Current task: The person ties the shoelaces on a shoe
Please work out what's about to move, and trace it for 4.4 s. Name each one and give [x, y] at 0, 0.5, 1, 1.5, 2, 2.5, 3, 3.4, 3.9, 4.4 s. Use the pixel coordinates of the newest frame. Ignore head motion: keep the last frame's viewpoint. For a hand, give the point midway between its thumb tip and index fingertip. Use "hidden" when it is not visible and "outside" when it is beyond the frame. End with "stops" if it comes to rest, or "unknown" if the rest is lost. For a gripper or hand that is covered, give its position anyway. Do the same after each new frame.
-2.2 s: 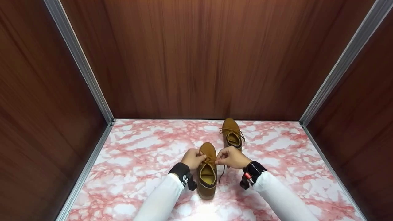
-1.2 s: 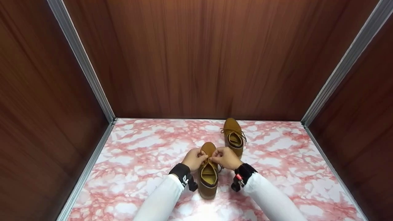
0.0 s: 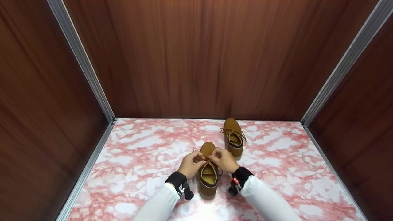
left hand: [208, 159] [209, 169] [208, 166] [210, 168] [210, 170] [202, 156] [209, 153] [209, 157] stops
right hand: [215, 156] [215, 155] [214, 157] [215, 156] [214, 157] [214, 157] [214, 157] [215, 157] [219, 161] [211, 171]

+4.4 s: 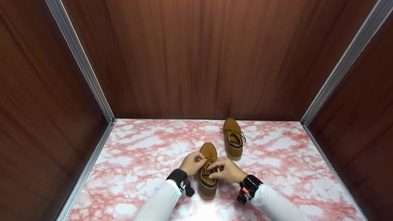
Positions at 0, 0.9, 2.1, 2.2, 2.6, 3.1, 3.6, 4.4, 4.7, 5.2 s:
left hand: [208, 159] [205, 155] [194, 155] [193, 155] [193, 156] [200, 154] [197, 161] [194, 160] [192, 162] [192, 164]
right hand: [211, 171] [219, 158] [233, 158] [233, 158] [230, 159] [226, 158] [228, 159] [234, 159] stops

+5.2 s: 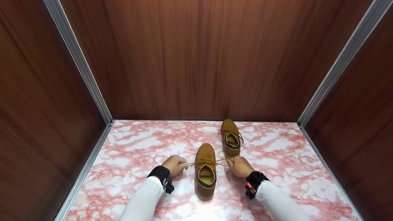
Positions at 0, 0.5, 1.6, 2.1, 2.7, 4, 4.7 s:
tan suede shoe: [206, 171] [206, 171] [206, 171] [205, 171] [204, 161] [200, 141] [200, 141]
brown shoelace: [207, 162] [207, 163] [208, 163] [209, 163] [207, 153] [203, 133] [203, 134]
left hand: [190, 165] [193, 166] [200, 167] [203, 171] [202, 163] [200, 143] [200, 142]
right hand: [233, 162] [231, 164] [223, 167] [214, 178] [212, 169] [211, 143] [211, 142]

